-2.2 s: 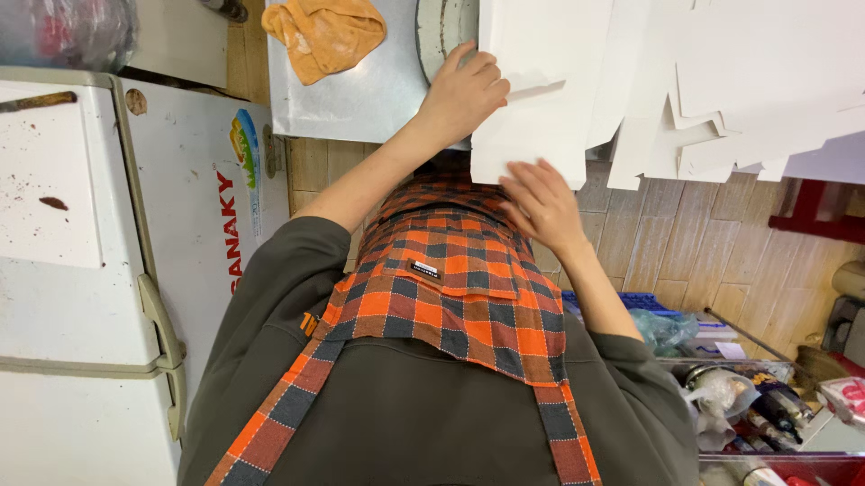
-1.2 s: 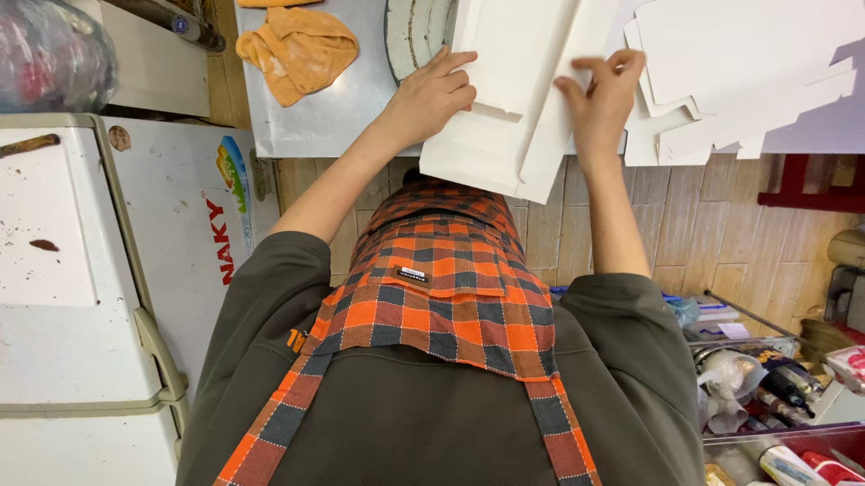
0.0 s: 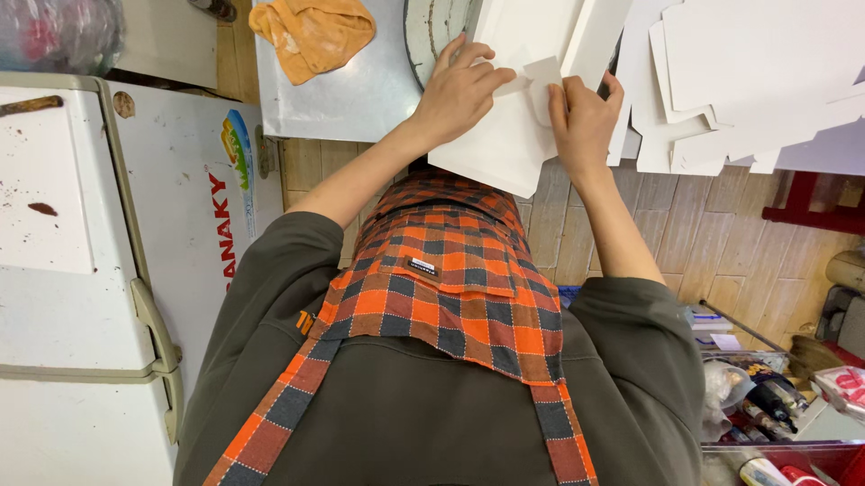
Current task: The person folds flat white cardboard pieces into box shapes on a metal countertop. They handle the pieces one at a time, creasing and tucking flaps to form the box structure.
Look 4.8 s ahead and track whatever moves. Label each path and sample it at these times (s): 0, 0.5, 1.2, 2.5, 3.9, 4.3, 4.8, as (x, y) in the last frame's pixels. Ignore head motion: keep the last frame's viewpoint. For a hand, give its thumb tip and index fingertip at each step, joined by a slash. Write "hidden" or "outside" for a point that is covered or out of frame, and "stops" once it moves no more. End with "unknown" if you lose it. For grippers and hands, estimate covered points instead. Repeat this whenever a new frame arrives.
white cardboard box blank: (527, 65) (528, 65) (522, 71) (529, 61) (492, 43) (476, 50) (468, 53)
left hand: (489, 88)/(513, 73) (505, 95)/(502, 88) (449, 105)/(440, 91) (457, 90)/(468, 78) (581, 92)/(599, 72) (582, 73)/(589, 41) (571, 66)/(587, 15)
right hand: (554, 85)/(559, 101) (541, 100)/(551, 112) (510, 121)/(532, 112) (554, 129)/(579, 124) (619, 79)/(600, 60) (606, 64)/(601, 35) (601, 56)/(597, 32)

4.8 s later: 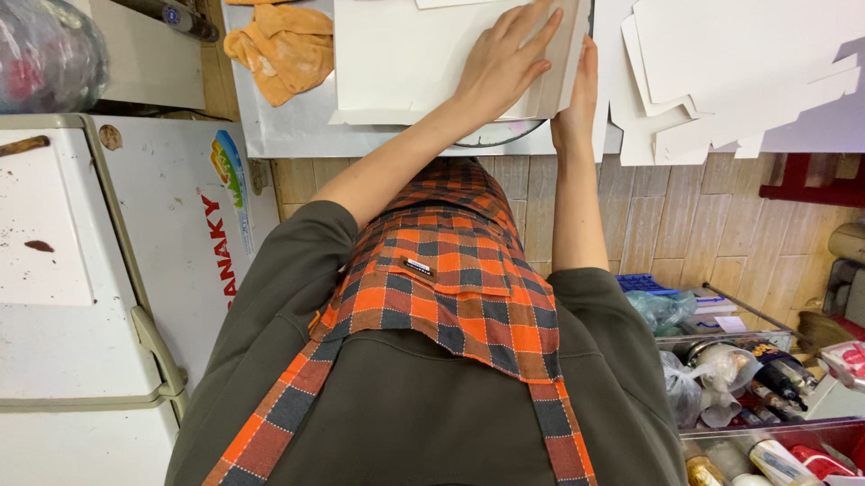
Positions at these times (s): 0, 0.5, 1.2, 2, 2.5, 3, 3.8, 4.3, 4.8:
white cardboard box blank: (446, 57) (440, 57) (424, 68) (402, 66) (454, 105) (462, 111) (455, 115) stops
left hand: (548, 62)/(559, 11) (542, 55)/(544, 33) (530, 57)/(524, 26) (486, 41)/(475, 0) unknown
right hand: (577, 50)/(572, 26) (571, 62)/(560, 46) (536, 50)/(544, 11) (481, 83)/(517, 9) (539, 44)/(550, 18) (548, 39)/(545, 4) (518, 62)/(535, 39) (537, 62)/(513, 37) (547, 48)/(515, 18)

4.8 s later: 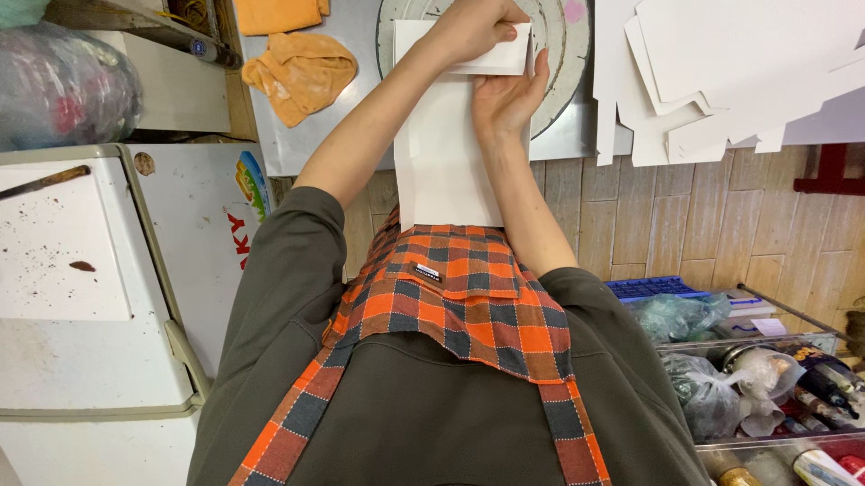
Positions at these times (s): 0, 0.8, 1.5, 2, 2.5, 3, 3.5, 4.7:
white cardboard box blank: (456, 130) (456, 129) (458, 131) (466, 134) (468, 139) (467, 136) (466, 134) (477, 134)
left hand: (514, 31)/(525, 20) (519, 33)/(511, 25) (497, 38)/(511, 24) (469, 41)/(468, 24) (441, 55)/(450, 25) (426, 61)/(442, 9) (437, 36)/(434, 24) (461, 40)/(455, 23)
right hand: (545, 55)/(512, 28) (485, 81)/(474, 61) (509, 78)/(467, 65) (517, 34)/(515, 17) (476, 57)/(483, 27) (474, 81)/outside (473, 60)/(459, 5) (465, 88)/(477, 62)

